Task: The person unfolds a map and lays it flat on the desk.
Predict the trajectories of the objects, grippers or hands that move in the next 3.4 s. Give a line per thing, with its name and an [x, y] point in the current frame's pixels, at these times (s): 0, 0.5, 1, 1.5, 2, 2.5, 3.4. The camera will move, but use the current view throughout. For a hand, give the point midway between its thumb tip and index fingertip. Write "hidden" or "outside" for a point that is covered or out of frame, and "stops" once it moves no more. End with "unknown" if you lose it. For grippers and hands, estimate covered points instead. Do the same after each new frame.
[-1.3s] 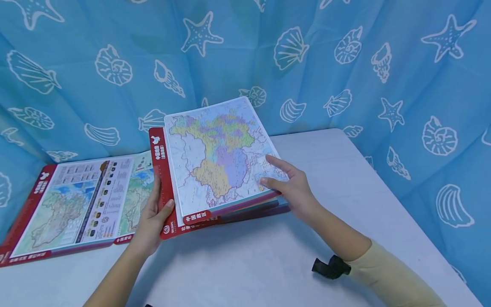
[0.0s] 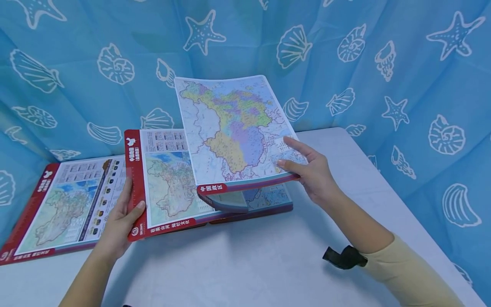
tri-fold China map with red border: [215, 162] [215, 163] [210, 166] [206, 162] [204, 161] [202, 166] [195, 172]
left hand: [147, 186] [129, 189] [114, 192] [106, 192] [97, 196] [91, 203] [71, 209]
right hand: [284, 148] [289, 145] [294, 146] [299, 148] [303, 150] [302, 155] [301, 163]

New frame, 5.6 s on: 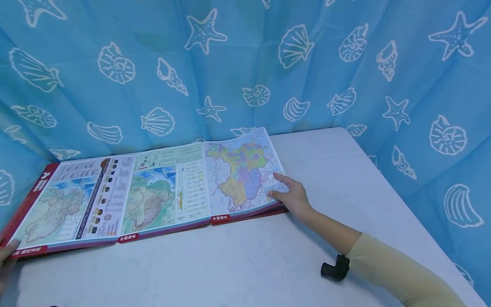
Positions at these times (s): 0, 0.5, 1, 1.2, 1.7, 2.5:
right hand: [274, 182] [274, 186] [277, 189] [279, 188] [286, 181] unknown

